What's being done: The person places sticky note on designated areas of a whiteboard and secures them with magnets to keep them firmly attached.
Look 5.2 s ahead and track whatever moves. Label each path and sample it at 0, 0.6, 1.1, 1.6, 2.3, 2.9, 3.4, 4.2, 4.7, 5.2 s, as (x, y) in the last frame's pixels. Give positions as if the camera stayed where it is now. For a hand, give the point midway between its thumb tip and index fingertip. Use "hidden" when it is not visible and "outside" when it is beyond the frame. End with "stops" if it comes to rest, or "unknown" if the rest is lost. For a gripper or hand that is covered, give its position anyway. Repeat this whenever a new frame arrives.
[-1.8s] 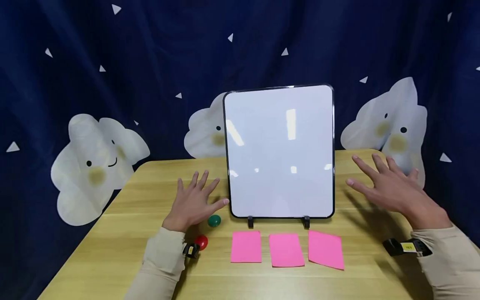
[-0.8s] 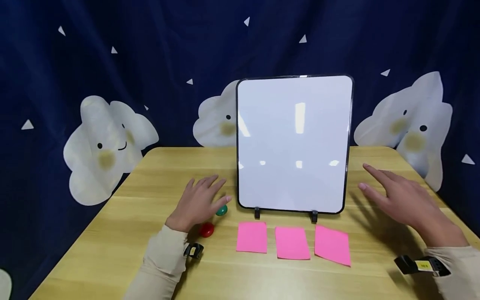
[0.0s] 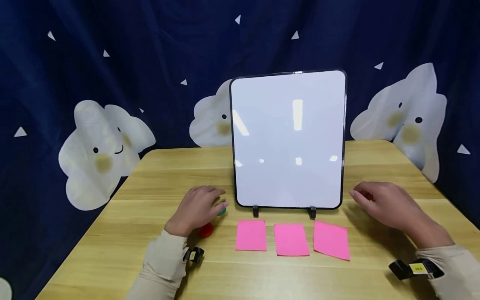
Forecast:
pink sticky note: (331, 239) (331, 239) (331, 239) (331, 239) (332, 238) (333, 238) (334, 237) (329, 224) (326, 224) (323, 213)
left hand: (224, 200) (222, 199) (219, 199) (220, 202) (220, 203) (222, 210) stops
right hand: (352, 196) (346, 205) (336, 225) (341, 233) (341, 235) (338, 228) (341, 225) (342, 213) (334, 212) (334, 210)

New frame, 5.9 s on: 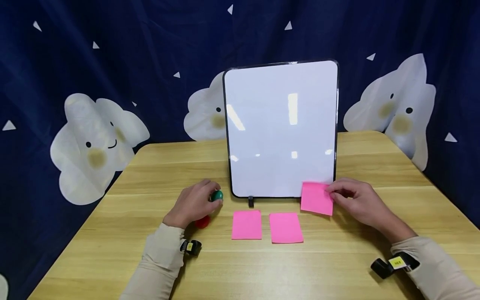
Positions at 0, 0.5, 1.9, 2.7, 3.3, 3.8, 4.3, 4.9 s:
pink sticky note: (317, 198) (321, 186) (320, 158) (318, 151) (319, 145) stops
green round magnet: (217, 196) (220, 193) (222, 189) (222, 183) (230, 181) (236, 173) (250, 162) (268, 154)
left hand: (218, 197) (222, 194) (224, 191) (223, 184) (233, 181) (239, 174) (254, 163) (272, 155)
right hand: (329, 194) (334, 182) (335, 151) (330, 142) (333, 136) stops

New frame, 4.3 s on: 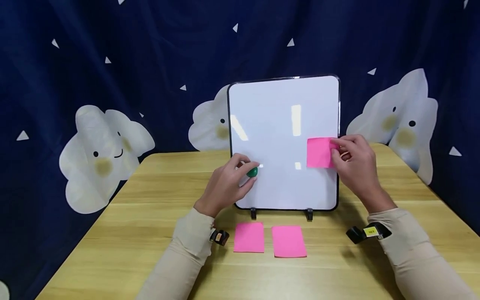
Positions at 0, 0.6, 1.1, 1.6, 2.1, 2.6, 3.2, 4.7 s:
green round magnet: (252, 172) (270, 164) (283, 161) (298, 154) (303, 149) (308, 144) (315, 140) (326, 139)
left hand: (256, 173) (274, 165) (289, 162) (301, 155) (307, 151) (311, 144) (318, 140) (328, 139)

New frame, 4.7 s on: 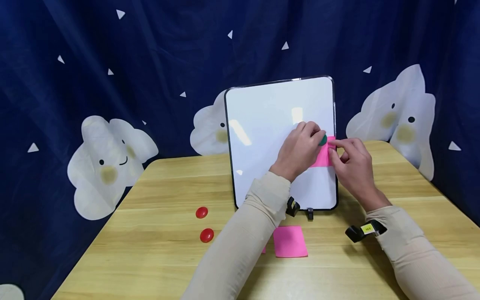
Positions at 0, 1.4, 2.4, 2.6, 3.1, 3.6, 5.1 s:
left hand: (323, 139) (320, 140) (294, 165) (288, 176) (272, 195) (256, 204) (225, 213)
right hand: (330, 147) (331, 148) (324, 154) (318, 160) (307, 169) (299, 177) (284, 202)

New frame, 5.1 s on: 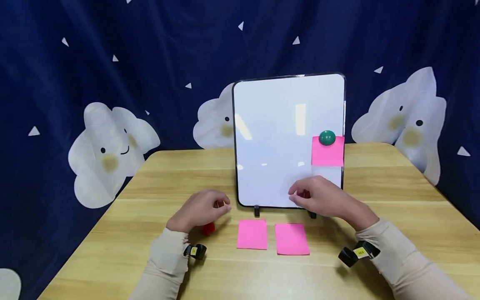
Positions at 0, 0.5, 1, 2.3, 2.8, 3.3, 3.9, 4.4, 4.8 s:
pink sticky note: (292, 238) (292, 238) (292, 238) (288, 240) (288, 240) (284, 238) (279, 227) (280, 227) (279, 218)
red round magnet: (209, 228) (209, 228) (209, 228) (208, 220) (212, 213) (213, 209) (217, 207) stops
left hand: (228, 209) (221, 214) (215, 219) (212, 222) (213, 218) (214, 214) (213, 213) (214, 211) (217, 211)
right hand: (290, 200) (285, 217) (281, 227) (278, 230) (278, 230) (280, 226) (280, 219) (279, 218) (282, 210)

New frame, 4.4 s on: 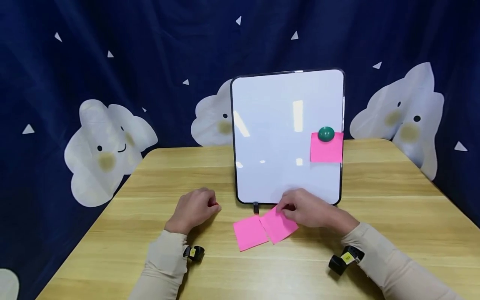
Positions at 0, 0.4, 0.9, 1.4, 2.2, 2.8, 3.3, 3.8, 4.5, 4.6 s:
pink sticky note: (279, 223) (279, 215) (283, 199) (283, 191) (285, 187) (288, 180) (288, 173) (289, 163) (292, 150) (294, 148)
red round magnet: (215, 203) (217, 203) (215, 206) (215, 203) (217, 197) (218, 193) stops
left hand: (214, 209) (216, 208) (215, 210) (217, 204) (219, 198) (220, 194) stops
right hand: (279, 215) (281, 207) (288, 191) (291, 185) (293, 182) (297, 174) (298, 167) (301, 157) (303, 145) (305, 144)

